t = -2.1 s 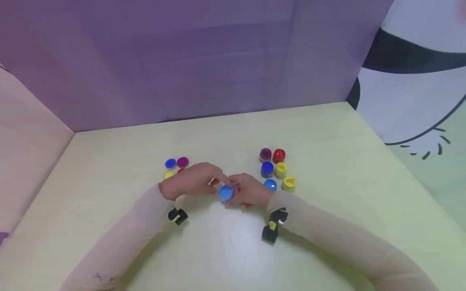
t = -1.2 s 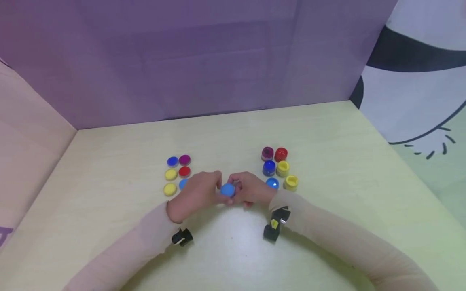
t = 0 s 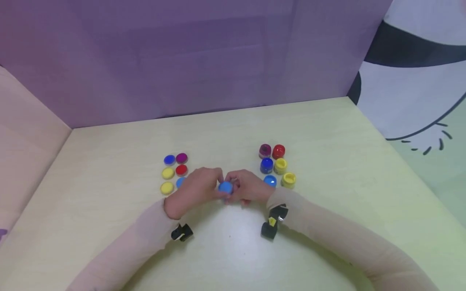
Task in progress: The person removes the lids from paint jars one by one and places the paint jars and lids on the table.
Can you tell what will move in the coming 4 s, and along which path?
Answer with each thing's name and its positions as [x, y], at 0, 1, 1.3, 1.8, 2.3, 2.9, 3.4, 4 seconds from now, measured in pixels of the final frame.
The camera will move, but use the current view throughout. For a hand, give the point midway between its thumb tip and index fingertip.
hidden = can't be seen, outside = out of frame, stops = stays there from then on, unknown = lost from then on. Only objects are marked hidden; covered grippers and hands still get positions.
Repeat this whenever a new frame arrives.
light blue jar lid: [226, 187] [225, 188] [225, 187] [226, 187] [226, 188] [226, 185] [211, 182] [193, 188]
left hand: [226, 190] [226, 187] [226, 188] [225, 193] [229, 189] [228, 188] [215, 184] [196, 191]

